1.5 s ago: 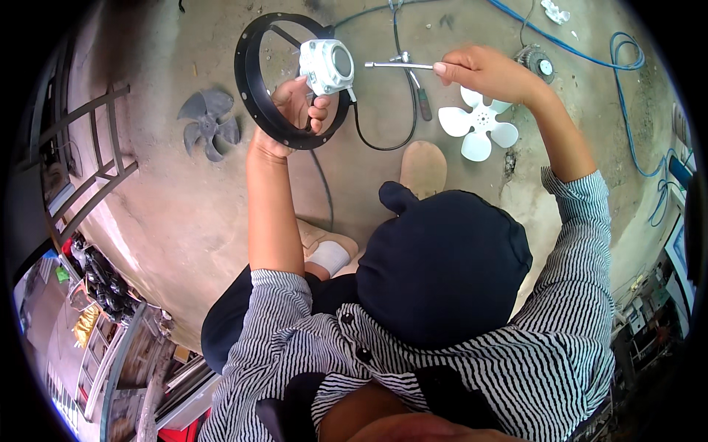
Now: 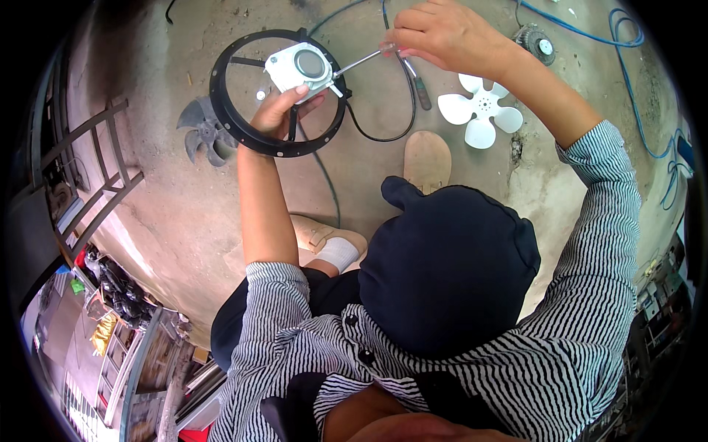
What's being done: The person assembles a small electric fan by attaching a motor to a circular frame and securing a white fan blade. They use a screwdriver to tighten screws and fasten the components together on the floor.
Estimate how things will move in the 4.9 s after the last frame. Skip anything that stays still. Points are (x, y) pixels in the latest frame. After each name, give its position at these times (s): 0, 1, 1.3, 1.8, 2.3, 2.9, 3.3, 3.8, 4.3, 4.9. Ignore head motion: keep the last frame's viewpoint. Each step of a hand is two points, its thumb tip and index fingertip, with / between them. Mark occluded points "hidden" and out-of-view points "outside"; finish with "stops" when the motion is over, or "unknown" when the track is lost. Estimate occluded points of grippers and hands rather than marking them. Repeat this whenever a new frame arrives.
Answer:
left hand: (303, 85)/(311, 70) (297, 77)/(307, 66) (302, 77)/(311, 67) (304, 78)/(310, 66) (307, 80)/(314, 66) (310, 78)/(313, 59) (313, 76)/(319, 57) (319, 82)/(321, 60) stops
right hand: (411, 55)/(405, 37) (404, 43)/(395, 32) (408, 45)/(402, 36) (413, 52)/(415, 47) (406, 66)/(389, 51) (404, 72)/(412, 57) (400, 67)/(420, 66) (409, 66)/(408, 50) (408, 72)/(420, 55) (408, 73)/(421, 57)

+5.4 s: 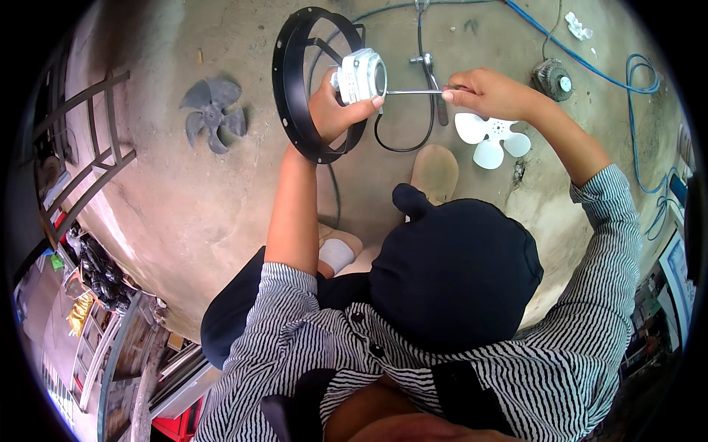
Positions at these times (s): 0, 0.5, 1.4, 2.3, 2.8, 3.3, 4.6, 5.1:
black circular fan frame with motor: (325, 84) (329, 93) (323, 104) (331, 107) (337, 102) (383, 91) (369, 74) (369, 73)
red-handled socket screwdriver: (436, 92) (435, 58) (423, 57) (428, 67) (469, 2) (479, 4) stops
left hand: (378, 101)/(356, 74) (376, 110)/(350, 79) (381, 114)/(371, 81) (388, 121)/(373, 80) (395, 107)/(376, 77) (416, 103)/(404, 78) (323, 107)/(309, 72) (309, 97)/(304, 88)
right hand: (446, 94)/(458, 103) (460, 67)/(459, 57) (439, 69)/(445, 54) (443, 76)/(452, 66) (482, 37)/(489, 13) (372, 135)/(409, 62) (412, 45)/(405, 43) (506, 67)/(500, 57)

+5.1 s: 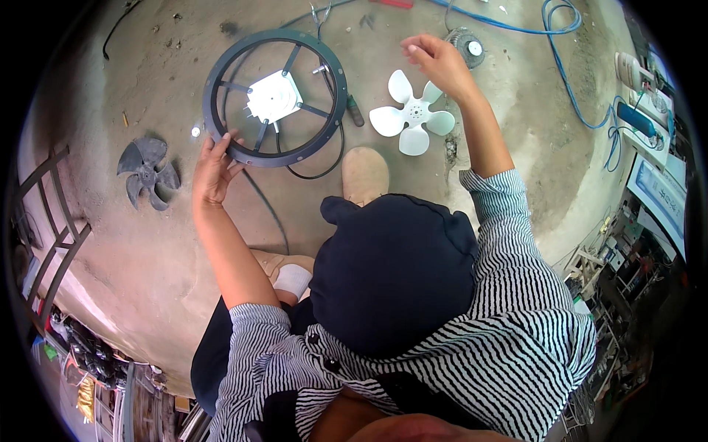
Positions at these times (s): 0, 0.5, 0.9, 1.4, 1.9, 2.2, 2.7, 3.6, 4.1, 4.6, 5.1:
white five-blade fan: (414, 113) (418, 116) (402, 110) (406, 124) (342, 83) (280, 98) (271, 99) stops
left hand: (227, 135)/(222, 127) (185, 127)/(181, 126) (296, 65)/(369, 55) (383, 92)/(370, 73) (291, 81)/(289, 70) (232, 108)/(233, 105) (235, 119)/(218, 105) (284, 110)/(258, 96) stops
right hand: (410, 51)/(403, 44) (452, 97)/(449, 88) (450, 77)/(446, 71) (486, 68)/(478, 71) (409, 54)/(407, 40) (337, 62)/(344, 46) (311, 103)/(303, 87) (307, 86)/(300, 86) (303, 82)/(299, 83) stops

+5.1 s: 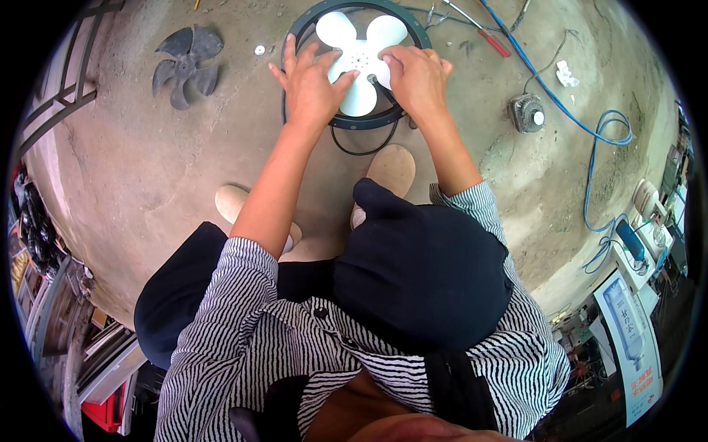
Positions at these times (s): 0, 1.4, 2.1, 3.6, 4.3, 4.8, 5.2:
small metal screw: hidden hidden hidden (276, 51) (365, 30) hidden hidden
left hand: (353, 74)/(338, 54) (346, 68)/(337, 55) (342, 64)/(339, 53) (275, 52)/(269, 51) (360, 24)/(366, 31) (434, 74)/(431, 76) (351, 33)/(351, 33)
right hand: (393, 60)/(385, 58) (391, 60)/(385, 57) (389, 61)/(385, 61) (390, 90)/(387, 82) (379, 28)/(373, 22) (479, 67)/(468, 55) (492, 81)/(474, 89)

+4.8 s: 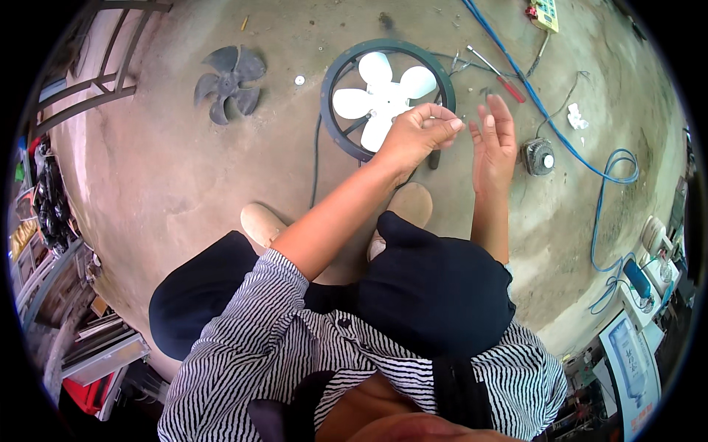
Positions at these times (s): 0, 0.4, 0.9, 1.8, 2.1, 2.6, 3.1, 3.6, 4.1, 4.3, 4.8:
small round metal washer: (300, 80) (300, 80) (301, 79) (306, 47) (313, 45) (384, 94) (391, 101) stops
small metal screw: hidden hidden hidden hidden hidden hidden hidden (465, 122) (432, 108) (400, 99) (392, 98)
left hand: (457, 120)/(454, 121) (387, 74)/(386, 75) (307, 81)/(298, 76) (296, 50)/(300, 42) (309, 51)/(304, 38) (378, 93)/(376, 89) (386, 99)/(386, 92) (381, 106)/(380, 94) (383, 108)/(384, 97) (380, 106)/(380, 95) (359, 93)/(357, 86)
right hand: (497, 114)/(488, 102) (508, 127)/(491, 135) (506, 127)/(490, 135) (484, 127)/(478, 112) (478, 127)/(477, 113) (474, 125)/(470, 113) (470, 126)/(465, 114) (464, 124)/(463, 112) (435, 114)/(432, 108) (407, 102)/(405, 96) (397, 101)/(396, 96)

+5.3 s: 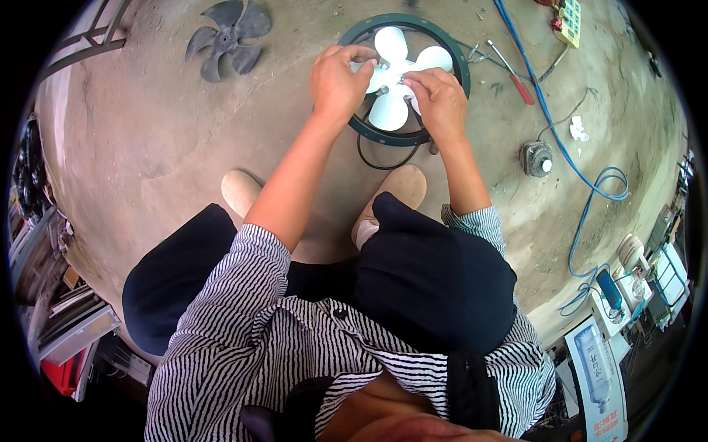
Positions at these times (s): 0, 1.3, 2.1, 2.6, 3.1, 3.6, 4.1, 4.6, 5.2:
left hand: (370, 65)/(369, 59) (395, 86)/(395, 74) (396, 86)/(396, 75) (393, 83)/(395, 75) (391, 83)/(393, 74) (391, 82)/(390, 70) stops

